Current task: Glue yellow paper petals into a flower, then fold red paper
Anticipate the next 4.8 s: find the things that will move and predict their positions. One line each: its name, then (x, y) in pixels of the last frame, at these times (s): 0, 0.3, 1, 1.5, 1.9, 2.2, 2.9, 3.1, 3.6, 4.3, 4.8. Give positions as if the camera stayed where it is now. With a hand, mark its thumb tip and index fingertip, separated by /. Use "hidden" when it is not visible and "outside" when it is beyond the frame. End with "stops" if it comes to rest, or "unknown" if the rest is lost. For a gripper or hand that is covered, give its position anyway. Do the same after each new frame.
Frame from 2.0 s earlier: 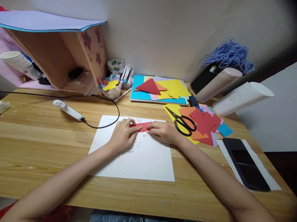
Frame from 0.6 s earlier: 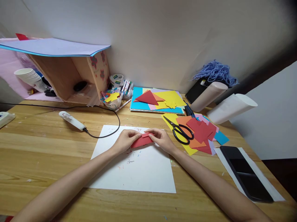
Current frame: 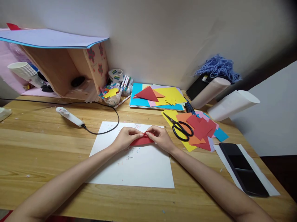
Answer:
left hand: (143, 134)/(144, 136) (143, 135)/(144, 137) (146, 138)/(143, 140) (145, 138)/(145, 140) (144, 134)/(144, 137) (143, 134)/(145, 138) (142, 134)/(146, 134) (141, 134)/(143, 136) (142, 132)/(141, 137) (143, 136)/(143, 137) (143, 135)/(140, 128)

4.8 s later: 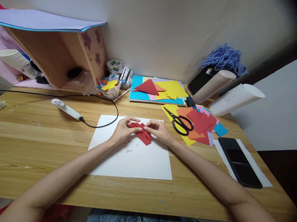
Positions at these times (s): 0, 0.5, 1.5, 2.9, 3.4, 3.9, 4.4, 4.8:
left hand: (142, 129)/(139, 122) (143, 127)/(139, 122) (145, 130)/(144, 129) (144, 132)/(142, 135) (145, 133)/(142, 136) (144, 130)/(140, 133) stops
right hand: (145, 128)/(145, 130) (144, 129)/(145, 130) (145, 128)/(146, 130) (147, 133)/(146, 132) (148, 134)/(147, 134) (148, 131)/(147, 133) (145, 132)/(146, 133) (145, 129)/(145, 131)

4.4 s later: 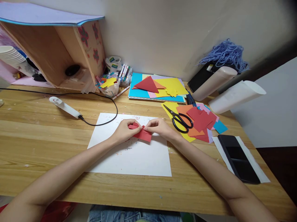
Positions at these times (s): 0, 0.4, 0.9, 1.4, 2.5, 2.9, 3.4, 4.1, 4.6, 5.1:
left hand: (143, 127)/(140, 130) (142, 128)/(141, 130) (142, 127)/(140, 129) (143, 129)/(141, 131) (143, 129)/(142, 132) (143, 129)/(141, 132) (143, 128)/(141, 130) (143, 126)/(142, 129) (141, 125)/(140, 120) (141, 123)/(141, 127)

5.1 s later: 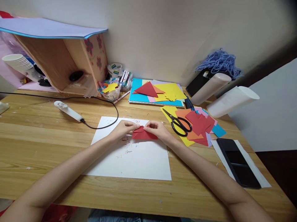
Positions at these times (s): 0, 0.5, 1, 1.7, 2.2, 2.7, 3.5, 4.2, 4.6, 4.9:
folded red paper: (143, 134) (143, 137) (142, 141) (142, 136) (142, 138) (142, 138) (143, 127) (145, 138) (142, 136) (142, 135)
left hand: (142, 126)/(141, 130) (142, 131)/(141, 133) (141, 135)/(140, 138) (140, 131)/(139, 134) (140, 133)/(139, 136) (142, 132)/(141, 135) (138, 123)/(138, 125) (144, 130)/(144, 132) (142, 126)/(141, 131) (142, 127)/(141, 129)
right hand: (145, 128)/(145, 130) (144, 131)/(145, 132) (144, 136)/(144, 137) (144, 132)/(146, 133) (143, 133)/(146, 134) (143, 134)/(145, 135) (147, 125)/(146, 125) (145, 128)/(144, 127) (147, 131)/(141, 126) (149, 129)/(141, 123)

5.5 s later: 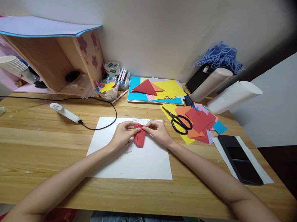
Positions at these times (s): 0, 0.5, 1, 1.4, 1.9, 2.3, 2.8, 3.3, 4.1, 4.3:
folded red paper: (140, 136) (139, 135) (141, 141) (140, 137) (137, 125) (140, 123) (139, 128) (138, 130) stops
left hand: (142, 128)/(140, 126) (142, 130)/(140, 125) (145, 135)/(142, 125) (142, 131)/(138, 122) (136, 122)/(134, 117) (139, 125)/(138, 126) (142, 128)/(141, 127) (141, 128)/(142, 128) (141, 128)/(143, 131) (141, 128)/(143, 131)
right hand: (143, 128)/(144, 130) (144, 127)/(143, 130) (143, 129)/(143, 133) (144, 126)/(148, 133) (143, 126)/(145, 128) (146, 123)/(142, 122) (147, 128)/(140, 120) (145, 129)/(139, 123) (143, 127)/(142, 129) (143, 128)/(143, 130)

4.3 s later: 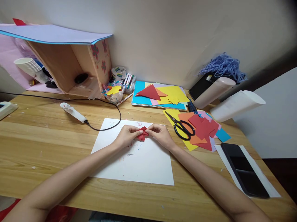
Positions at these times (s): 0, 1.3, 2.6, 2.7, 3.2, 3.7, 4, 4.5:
left hand: (145, 131)/(146, 134) (145, 135)/(145, 138) (146, 135)/(143, 138) stops
right hand: (147, 131)/(147, 133) (146, 131)/(148, 135) (146, 132)/(150, 137) (146, 133)/(150, 138) (147, 131)/(150, 139) (144, 138)/(146, 140) (146, 133)/(145, 141) (147, 132)/(148, 136)

